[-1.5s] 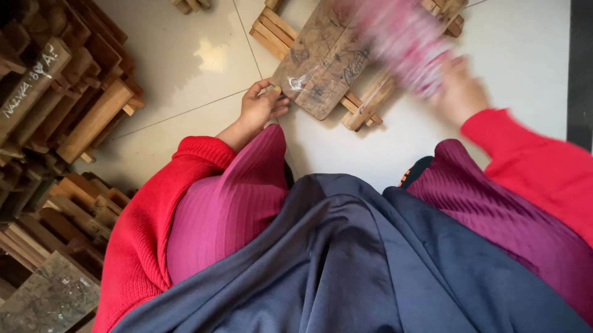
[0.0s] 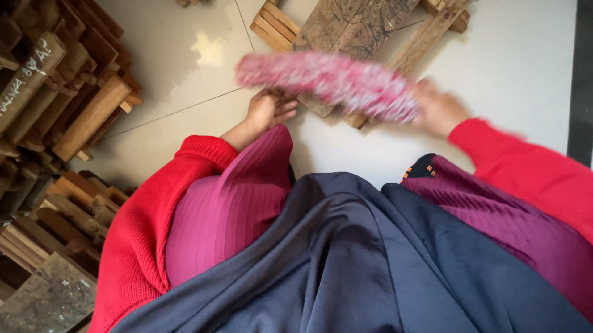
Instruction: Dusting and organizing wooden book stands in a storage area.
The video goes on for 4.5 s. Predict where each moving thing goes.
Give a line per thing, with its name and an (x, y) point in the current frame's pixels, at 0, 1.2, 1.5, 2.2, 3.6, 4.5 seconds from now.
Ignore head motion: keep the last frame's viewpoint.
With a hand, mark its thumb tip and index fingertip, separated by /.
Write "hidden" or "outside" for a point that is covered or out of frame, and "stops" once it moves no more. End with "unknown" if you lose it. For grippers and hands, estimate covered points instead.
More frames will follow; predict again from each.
pink and white fluffy duster: (338, 83) (340, 80) (470, 22) (438, 25) outside outside
wooden book stand with scribbles and white paint patch: (357, 28) (354, 28) (347, 39) (344, 39) (334, 17) (327, 24)
left hand: (278, 94)/(285, 89) (274, 78)/(280, 74) (277, 71)/(284, 67) (294, 94)/(294, 87) (260, 74)/(263, 76) (248, 55)/(249, 69)
right hand: (412, 116)/(412, 84) (412, 123)/(413, 86) (461, 61)/(476, 33) (439, 70)/(451, 42) (410, 39)/(429, 14) (394, 48)/(396, 62)

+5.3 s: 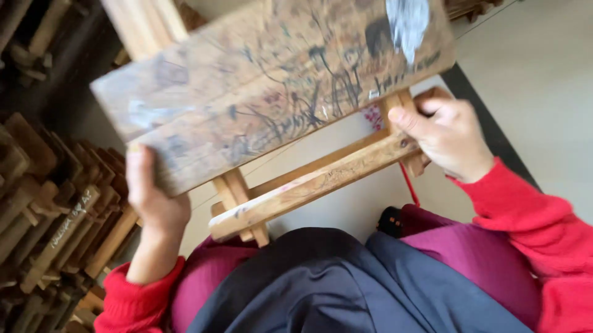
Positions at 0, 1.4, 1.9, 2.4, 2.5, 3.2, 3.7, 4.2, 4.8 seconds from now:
pink and white fluffy duster: (373, 116) (373, 116) (373, 116) (373, 116) (373, 116) (380, 68) (381, 78) (359, 90) (264, 162)
wooden book stand with scribbles and white paint patch: (278, 88) outside outside outside outside hidden hidden hidden hidden
dark stained wooden book stand: (175, 101) (175, 101) (175, 101) (175, 101) (184, 108) (213, 126) (229, 124) (251, 125) (278, 117)
left hand: (139, 145)/(152, 122) outside outside (194, 113)/(170, 112) (190, 124)/(166, 124) (206, 147)/(184, 142) (182, 143)/(176, 147) (228, 166)/(208, 166) (221, 183)/(222, 176)

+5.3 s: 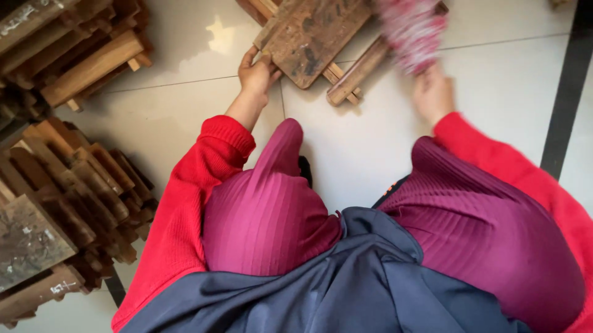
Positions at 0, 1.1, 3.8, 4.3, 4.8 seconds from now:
pink and white fluffy duster: (410, 26) (431, 19) (464, 18) stops
dark stained wooden book stand: (324, 28) (322, 26) (353, 12) hidden hidden
left hand: (267, 53)/(261, 45) (267, 53)/(261, 45) (277, 66)/(268, 64) (299, 40)/(296, 27) (319, 11)/outside
right hand: (421, 77)/(419, 67) (433, 65)/(431, 57) unknown

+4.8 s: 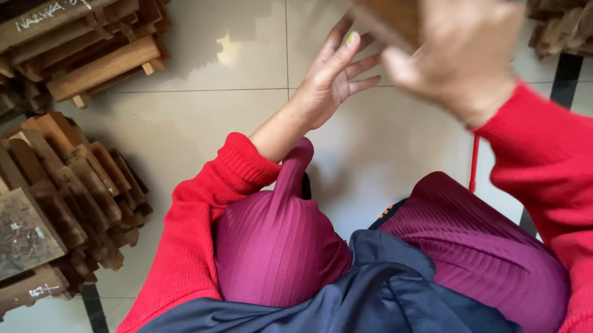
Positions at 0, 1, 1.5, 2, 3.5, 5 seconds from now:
pink and white fluffy duster: (474, 162) (485, 75) (474, 70) (439, 74) (322, 108) (383, 80)
dark stained wooden book stand: hidden (349, 70) (340, 70) (339, 79) (344, 65) (323, 79)
left hand: (350, 41)/(356, 19) (303, 103)/(307, 97) (297, 101)/(284, 101) (298, 104)/(280, 109) (270, 95)/(278, 88) (270, 98)/(277, 98)

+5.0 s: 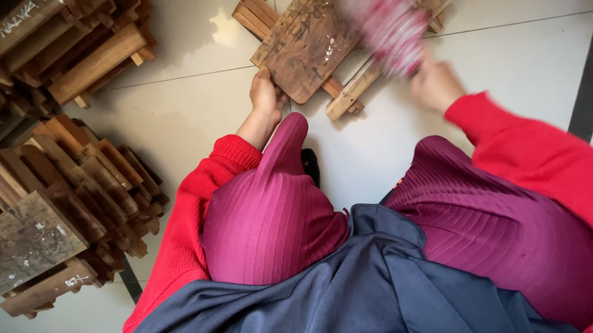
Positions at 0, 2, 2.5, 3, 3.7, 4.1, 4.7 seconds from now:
pink and white fluffy duster: (385, 28) outside stops
dark stained wooden book stand: (320, 39) (329, 33) (331, 35) (325, 36) (454, 30) outside outside
left hand: (265, 69)/(273, 67) (271, 72)/(285, 73) (262, 76)/(276, 83) (237, 69)/(252, 66) (256, 27)/outside outside unknown

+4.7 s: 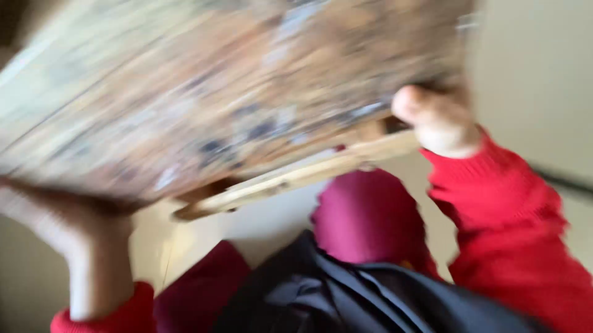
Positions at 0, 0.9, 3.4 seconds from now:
dark stained wooden book stand: (241, 97) (396, 95) outside
left hand: (15, 166)/(30, 108) (25, 230)/(63, 132) outside
right hand: (434, 105)/(454, 29) outside outside

